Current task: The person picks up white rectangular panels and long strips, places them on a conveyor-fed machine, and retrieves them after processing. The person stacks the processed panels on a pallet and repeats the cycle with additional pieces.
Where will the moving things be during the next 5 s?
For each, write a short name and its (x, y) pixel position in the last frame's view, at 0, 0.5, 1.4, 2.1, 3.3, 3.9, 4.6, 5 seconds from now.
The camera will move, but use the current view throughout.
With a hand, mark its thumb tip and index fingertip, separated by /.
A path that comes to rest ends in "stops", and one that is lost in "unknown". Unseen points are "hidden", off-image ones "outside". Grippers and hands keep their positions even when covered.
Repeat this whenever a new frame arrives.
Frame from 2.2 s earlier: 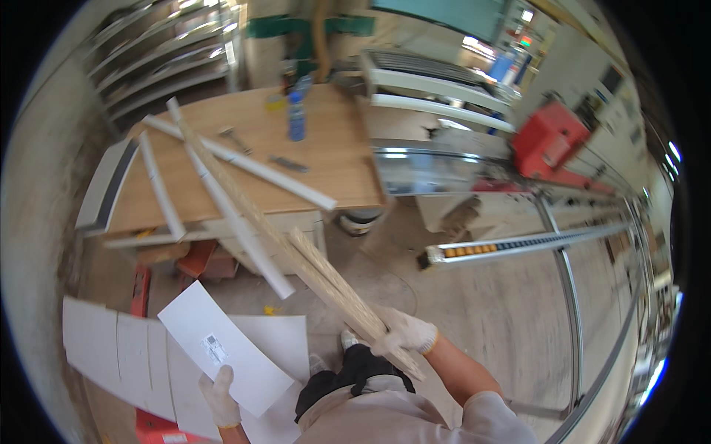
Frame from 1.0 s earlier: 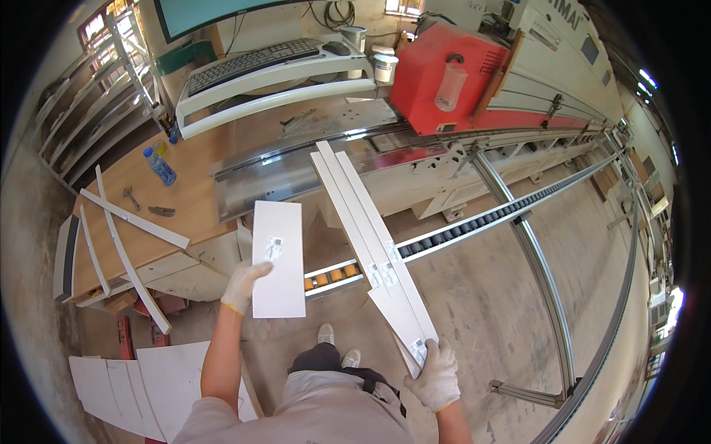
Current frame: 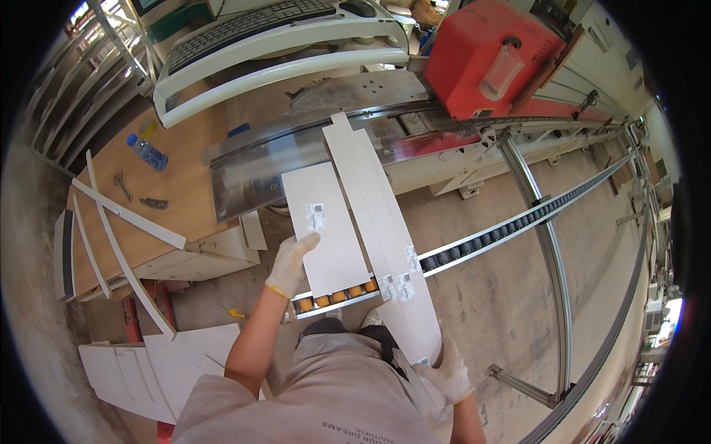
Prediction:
white rectangular panel with label: (325, 229) (336, 196) (401, 182) (391, 181) (360, 140) (357, 141) (351, 141) (332, 146)
bunch of long white boards: (383, 228) (393, 227) (387, 260) (389, 268) (378, 232) (377, 236) (379, 247) (378, 243)
short narrow white board: (402, 333) (397, 327) (393, 331) (445, 277) (413, 234) (400, 207) (390, 180) (383, 176)
left hand: (315, 235)/(324, 234) (333, 203)/(342, 196) (394, 182)/(392, 186) (386, 176)/(386, 182) (357, 143)/(364, 148) (348, 133)/(350, 139) (341, 129)/(341, 130) (318, 136)/(324, 140)
right hand: (417, 369)/(448, 328) (403, 352)/(441, 308) (392, 357)/(412, 330) (437, 266)/(443, 258) (388, 207)/(390, 194) (367, 208)/(405, 174) (356, 208)/(396, 181) (356, 208)/(397, 180)

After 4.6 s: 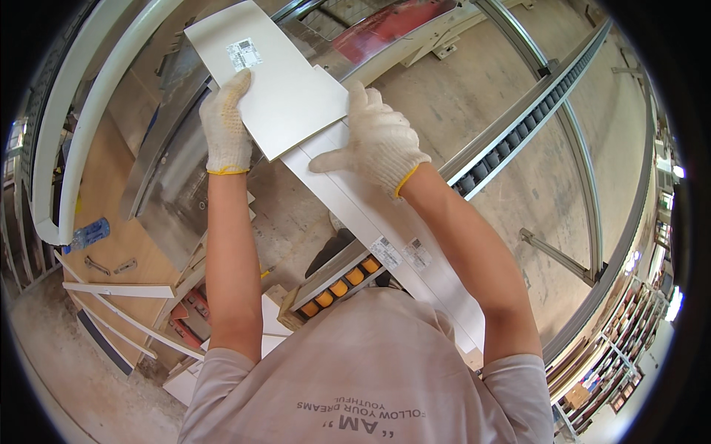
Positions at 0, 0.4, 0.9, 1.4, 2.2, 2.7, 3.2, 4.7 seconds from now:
white rectangular panel with label: (270, 78) (245, 102) (242, 192) (268, 180) (274, 189) (277, 188) (273, 187) (251, 167)
bunch of long white boards: (372, 211) (369, 206) (356, 198) (337, 171) (340, 171) (344, 174) (345, 171) (336, 159)
short narrow white board: (350, 105) (337, 103) (338, 105) (367, 130) (396, 158) (395, 162) (404, 165) (398, 157)
left hand: (244, 74)/(249, 70) (218, 107)/(232, 100) (231, 209)/(239, 199) (256, 194)/(273, 198) (267, 209)/(276, 206) (268, 212)/(279, 207) (267, 209)/(281, 210) (246, 200)/(272, 214)
right hand: (320, 167)/(360, 101) (321, 166)/(360, 98) (321, 167)/(361, 97) (335, 158)/(362, 94) (382, 177)/(375, 150) (378, 191)/(371, 165) (390, 199)/(385, 178) (386, 193)/(380, 174)

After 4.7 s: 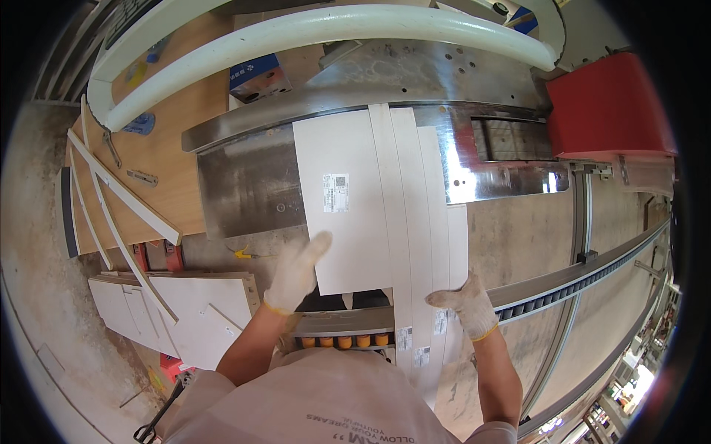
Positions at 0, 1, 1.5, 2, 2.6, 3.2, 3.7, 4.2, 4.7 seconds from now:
short narrow white board: (457, 277) (459, 274) (459, 263) (458, 250) (461, 216) (459, 211) (458, 213) (456, 192) (457, 192)
left hand: (323, 227)/(330, 248) (326, 236)/(332, 237) (329, 239)/(333, 236) (325, 238)/(335, 234) (325, 236)/(339, 239) (329, 239)/(340, 249) (326, 237)/(340, 242) (328, 243)/(339, 243) (330, 247)/(335, 238)
right hand: (432, 298)/(433, 278) (432, 297)/(433, 278) (432, 289)/(434, 268) (433, 276)/(433, 258) (440, 223)/(447, 219) (450, 224)/(453, 216) (446, 229)/(448, 236) (457, 206)/(446, 220) (446, 215)/(450, 229)

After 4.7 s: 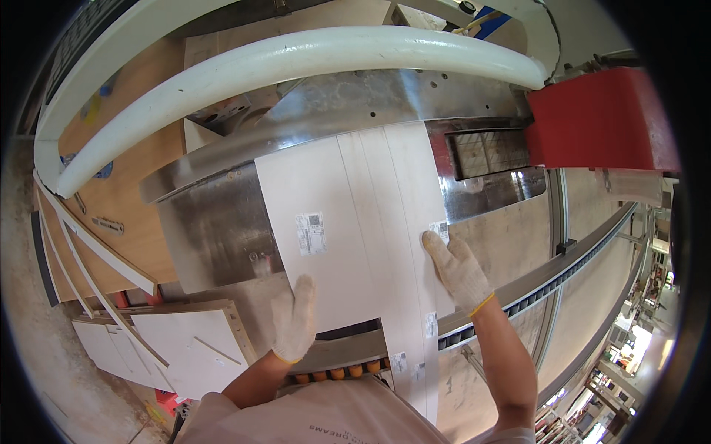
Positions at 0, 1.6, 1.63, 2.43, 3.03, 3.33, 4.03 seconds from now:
white rectangular panel with label: (318, 233) (339, 228) (342, 227) (457, 199) (522, 194) (541, 190) (572, 171)
bunch of long white boards: (398, 261) (414, 266) (418, 264) (512, 246) (549, 237) (563, 232) (593, 244)
short narrow white board: (433, 211) (445, 200) (448, 199) (526, 197) (563, 176) (576, 171) (598, 176)
left hand: (309, 285)/(313, 274) (324, 277)/(333, 278) (329, 276)/(336, 276) (453, 230)/(442, 230) (524, 198)/(508, 210) (543, 188)/(526, 201) (576, 175)/(556, 179)
right hand: (424, 238)/(429, 248) (403, 249)/(457, 239) (407, 248)/(461, 239) (507, 210)/(527, 210) (551, 190)/(561, 190) (566, 184)/(573, 185) (586, 174)/(593, 177)

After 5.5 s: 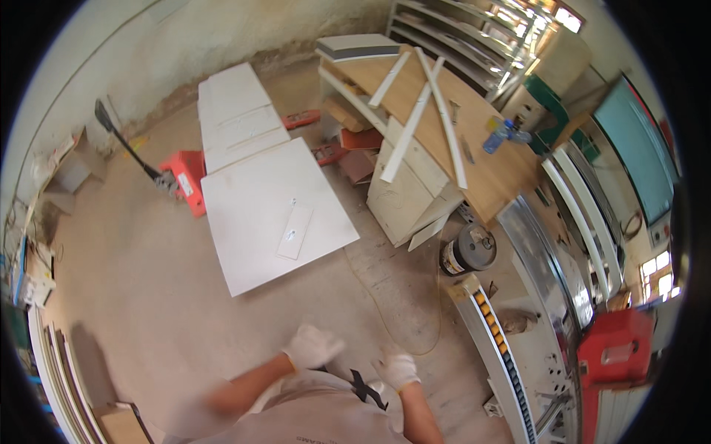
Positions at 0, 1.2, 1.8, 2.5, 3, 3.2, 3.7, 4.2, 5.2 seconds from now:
small white panel with label: (295, 231) (290, 234) (318, 132) (391, 105) (365, 123) (357, 150) (359, 179) (333, 165) (467, 185)
bunch of thin white strips: (420, 111) (420, 111) (420, 111) (420, 104) (394, 98) (391, 115) (389, 128) (408, 150) (423, 120)
left hand: (331, 352)/(333, 348) (294, 255)/(290, 265) (311, 162)/(312, 170) (385, 111)/(385, 119) (364, 146)/(365, 159) (356, 181)/(359, 193) (355, 216)/(361, 219) (320, 209)/(331, 214) (434, 223)/(434, 232)
right hand: (375, 362)/(384, 351) (294, 266)/(307, 270) (427, 160)/(443, 152) (394, 161)/(415, 164) (400, 187)/(405, 184) (398, 185)/(394, 188) (385, 179)/(372, 184) (395, 196)/(390, 196) (430, 244)/(426, 249)

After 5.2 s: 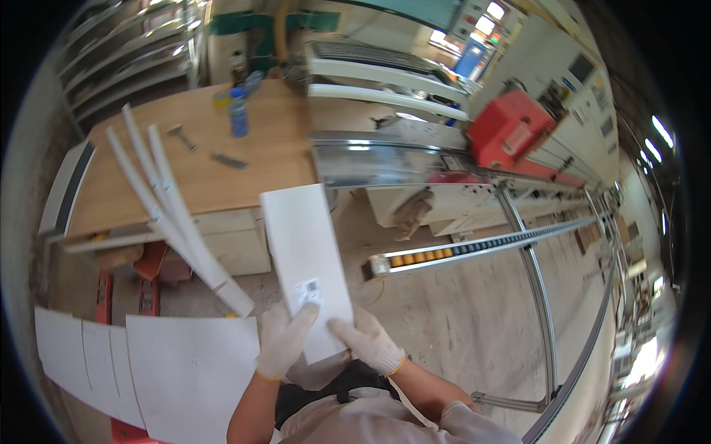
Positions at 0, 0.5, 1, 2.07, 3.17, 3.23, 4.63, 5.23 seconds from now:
small white panel with label: (308, 272) (456, 185) (461, 175) (503, 188) (547, 189) (547, 189) hidden hidden
left hand: (313, 304)/(316, 299) (448, 202)/(432, 221) (457, 197)/(451, 211) (497, 194)/(491, 210) (431, 255)/(431, 275) (425, 271)/(425, 292) outside (104, 377)/(99, 373)
right hand: (333, 318)/(328, 312) (453, 207)/(447, 217) (463, 201)/(456, 207) (503, 198)/(497, 203) (536, 206)/(539, 209) (531, 212)/(534, 213) (229, 408)/(232, 397) (133, 401)/(134, 384)

